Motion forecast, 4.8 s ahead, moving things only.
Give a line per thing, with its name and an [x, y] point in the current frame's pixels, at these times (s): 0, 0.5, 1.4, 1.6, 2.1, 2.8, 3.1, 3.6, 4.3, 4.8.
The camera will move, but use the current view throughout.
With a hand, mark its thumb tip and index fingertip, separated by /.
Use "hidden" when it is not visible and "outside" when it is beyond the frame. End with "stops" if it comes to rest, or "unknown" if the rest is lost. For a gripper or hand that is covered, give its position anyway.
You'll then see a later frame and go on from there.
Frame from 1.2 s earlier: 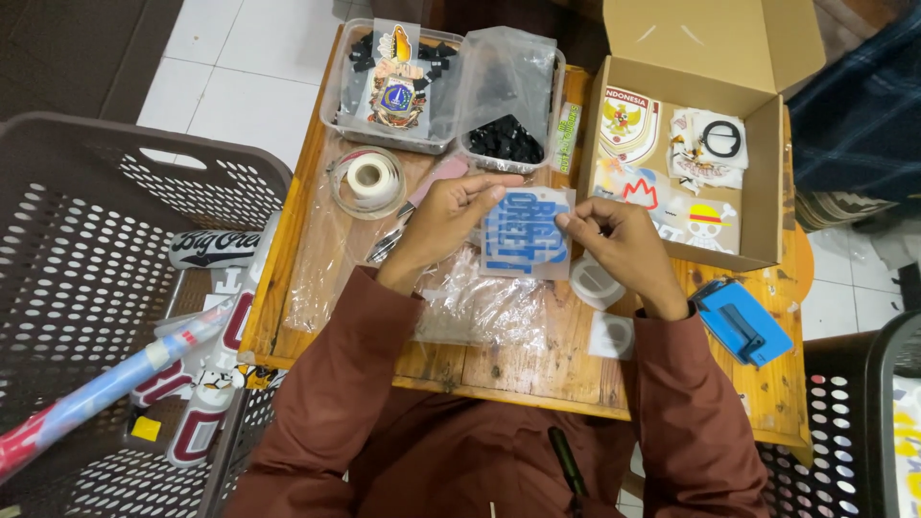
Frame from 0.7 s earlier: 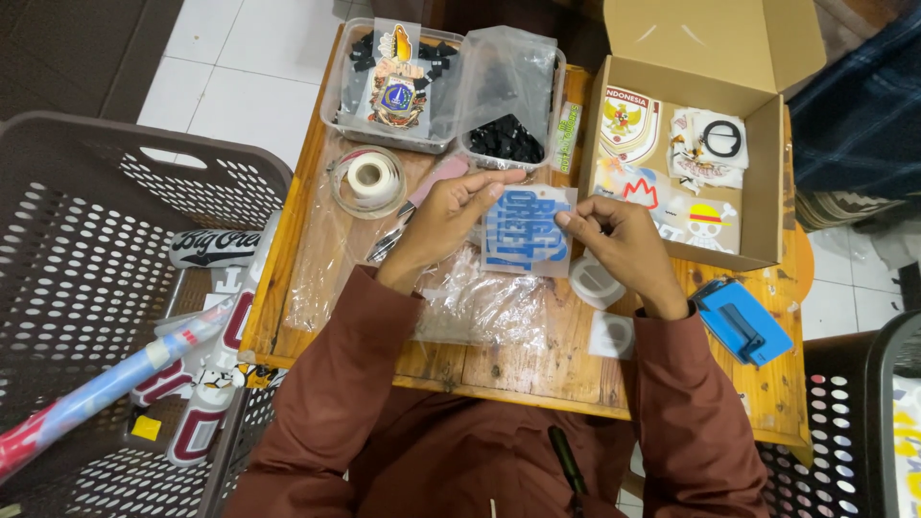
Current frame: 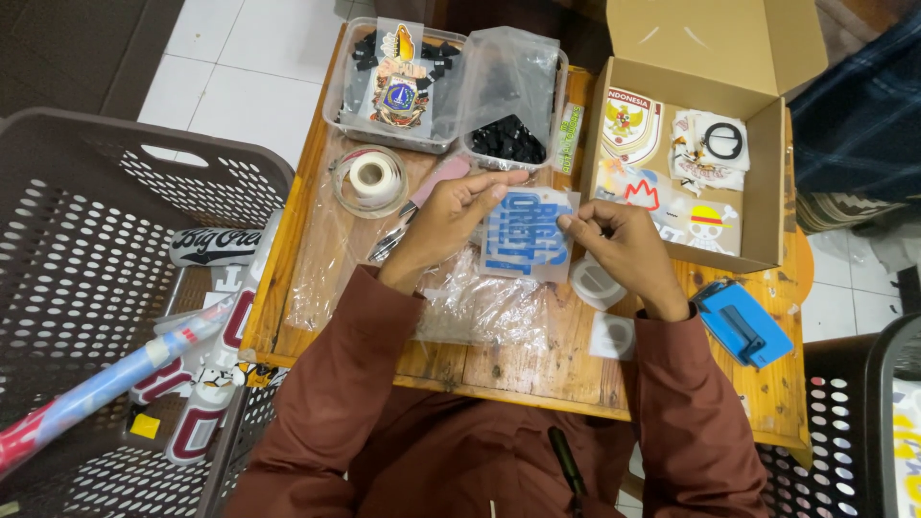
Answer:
stack of translucent sheets with blue lettering: [528, 232] [527, 228] [527, 225] [528, 227] [527, 232] [506, 198] [511, 206] [527, 236] stops
left hand: [500, 190]/[522, 173] [508, 197]/[527, 169] [508, 197]/[528, 179] [504, 194]/[527, 177] [514, 208]/[525, 184] [488, 169]/[492, 143] [495, 178]/[503, 154] [521, 210]/[528, 180] [521, 209]/[528, 181] [523, 218]/[527, 182]
right hand: [557, 218]/[566, 234] [568, 218]/[564, 229] [560, 218]/[559, 226] [557, 219]/[562, 227] [566, 218]/[560, 227] [540, 269]/[534, 269] [572, 221]/[570, 207] [551, 211]/[551, 223] stops

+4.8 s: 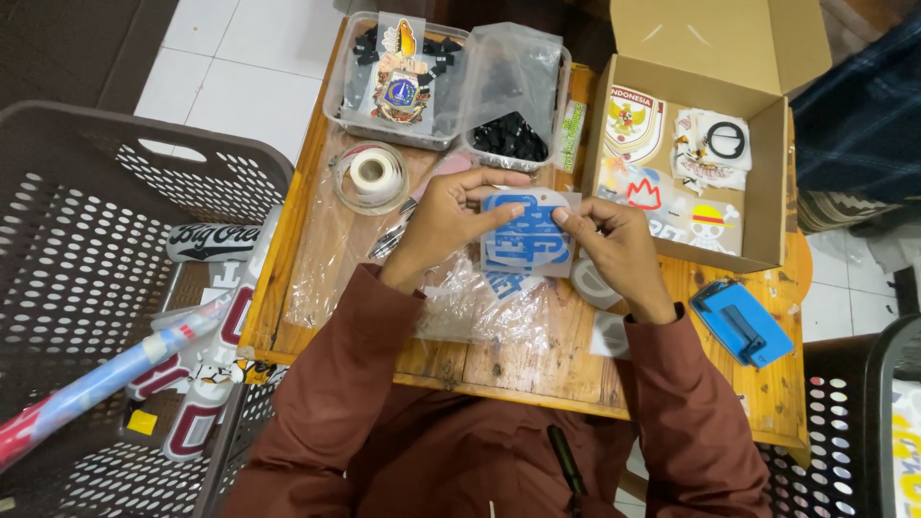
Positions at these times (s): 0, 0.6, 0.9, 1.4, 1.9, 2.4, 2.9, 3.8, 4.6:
stack of translucent sheets with blue lettering: [527, 232] [494, 187] [501, 195] [530, 227] [531, 229] [532, 230] [532, 231] [524, 238] [523, 237]
small blue-lettered sticker: [507, 278] [506, 273] [519, 296] hidden hidden hidden hidden hidden hidden
left hand: [525, 214]/[530, 178] [475, 157]/[470, 134] [487, 167]/[483, 142] [520, 204]/[529, 175] [517, 206]/[530, 172] [519, 206]/[531, 175] [520, 206]/[529, 176] [522, 211]/[524, 199] [525, 209]/[524, 202]
right hand: [550, 209]/[552, 226] [510, 271]/[533, 253] [537, 289]/[539, 284] [556, 208]/[574, 209] [548, 208]/[553, 216] [549, 211]/[557, 223] [549, 210]/[553, 222] [544, 204]/[541, 221] [555, 218]/[563, 199]

